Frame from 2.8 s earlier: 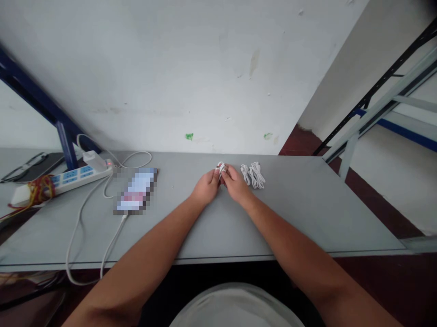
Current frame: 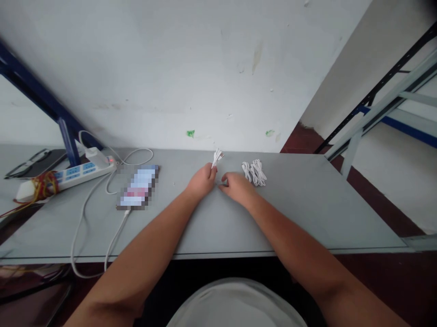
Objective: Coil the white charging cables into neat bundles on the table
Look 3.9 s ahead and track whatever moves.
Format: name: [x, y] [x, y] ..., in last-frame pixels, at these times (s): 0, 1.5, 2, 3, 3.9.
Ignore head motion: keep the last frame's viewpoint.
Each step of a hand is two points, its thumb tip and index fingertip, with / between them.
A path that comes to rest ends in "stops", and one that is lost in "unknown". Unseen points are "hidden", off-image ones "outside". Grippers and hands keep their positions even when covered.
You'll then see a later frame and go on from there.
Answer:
white charging cable bundle: [215, 163] [230, 170] [227, 168] [231, 168] [225, 176]
left hand: [216, 168]/[216, 173] [230, 178]/[232, 185] [226, 175]/[226, 182] stops

